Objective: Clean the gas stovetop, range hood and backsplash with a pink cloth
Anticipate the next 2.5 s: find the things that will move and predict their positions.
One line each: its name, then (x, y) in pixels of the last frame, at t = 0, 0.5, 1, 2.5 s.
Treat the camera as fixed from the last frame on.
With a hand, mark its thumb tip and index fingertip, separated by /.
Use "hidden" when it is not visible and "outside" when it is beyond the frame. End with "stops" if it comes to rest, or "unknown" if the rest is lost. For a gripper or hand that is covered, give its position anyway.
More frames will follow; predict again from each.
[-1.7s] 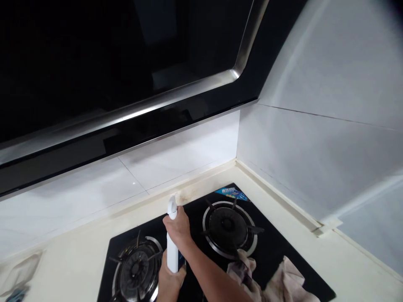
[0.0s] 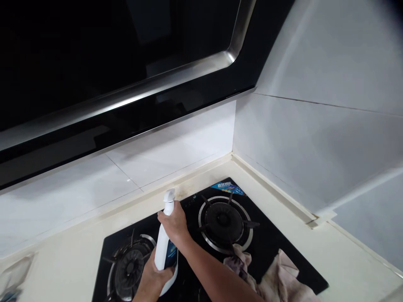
white spray bottle: (166, 248) (174, 244) (165, 250) (178, 239)
left hand: (172, 268)/(168, 248) (178, 264)/(177, 245) (172, 270)/(169, 253) (180, 261)/(182, 243)
right hand: (161, 213)/(167, 208) (169, 207)/(177, 202) (154, 214)/(162, 210) (172, 204)/(177, 202)

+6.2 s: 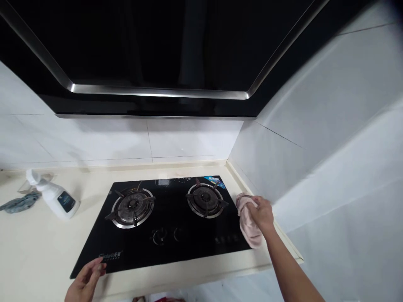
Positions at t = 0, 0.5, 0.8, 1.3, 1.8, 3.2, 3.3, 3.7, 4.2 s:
pink cloth: (249, 221) (247, 230) (246, 236) (179, 267) (75, 274) (229, 241) (214, 240) (217, 242) (143, 266)
left hand: (104, 265)/(101, 261) (125, 277)/(123, 275) (104, 288)/(105, 285) outside outside (209, 272)/(207, 239) (215, 280)/(211, 239) (221, 270)/(216, 245) outside/(142, 272)

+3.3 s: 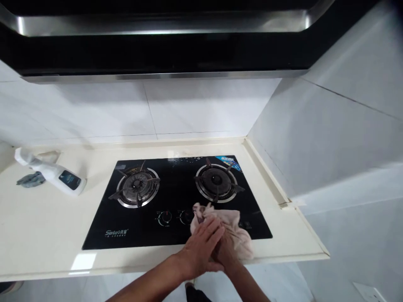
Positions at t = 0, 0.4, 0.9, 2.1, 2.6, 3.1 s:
pink cloth: (224, 229) (228, 228) (154, 243) (75, 246) (49, 234) (43, 210)
left hand: (221, 269)/(220, 227) (228, 256)/(225, 231) (144, 281)/(146, 251) (66, 273)/(67, 256) (37, 253)/(38, 233) (35, 215)/(46, 202)
right hand: (211, 236)/(213, 221) (225, 245)/(224, 232) (150, 269)/(148, 255) (72, 265)/(64, 255) (40, 249)/(35, 236) (44, 225)/(43, 214)

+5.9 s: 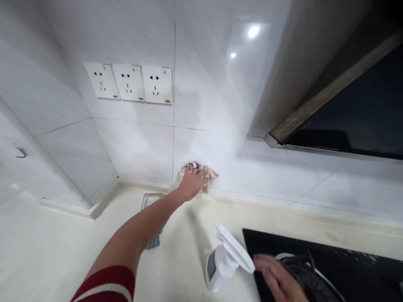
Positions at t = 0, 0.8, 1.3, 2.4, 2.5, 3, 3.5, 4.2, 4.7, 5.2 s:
pink cloth: (200, 176) (214, 200) (228, 176) (202, 176) (205, 192) (173, 137) (191, 160) (217, 170) (211, 195) (209, 190)
left hand: (202, 179)/(207, 179) (220, 198)/(218, 196) (189, 232)/(190, 221) (181, 255)/(186, 237) (183, 255)/(186, 237) (185, 256)/(186, 238) (185, 256)/(185, 239) (182, 255)/(185, 237) stops
right hand: (267, 255)/(257, 247) (222, 205)/(221, 193) (225, 179)/(232, 163) (205, 184)/(194, 183) (209, 195)/(198, 197) (178, 156)/(168, 149) (192, 162)/(182, 156) (217, 171)/(212, 163) (217, 193)/(207, 189) (215, 187)/(209, 183)

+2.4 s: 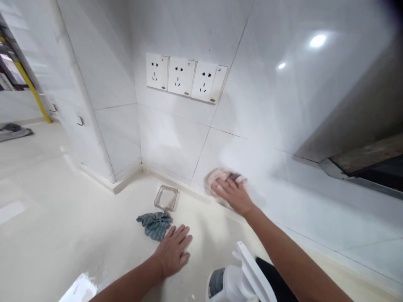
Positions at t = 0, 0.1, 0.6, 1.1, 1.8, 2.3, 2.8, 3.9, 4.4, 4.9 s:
pink cloth: (225, 184) (224, 201) (208, 136) (219, 164) (245, 182) (229, 206) (229, 200) (284, 180) (265, 188) (234, 206)
right hand: (226, 193)/(214, 188) (226, 206)/(214, 204) (207, 156)/(199, 146) (219, 166)/(211, 157) (244, 184)/(241, 174) (237, 207)/(225, 199) (237, 200)/(230, 193) (265, 179)/(267, 174) (272, 187)/(271, 183) (246, 209)/(242, 203)

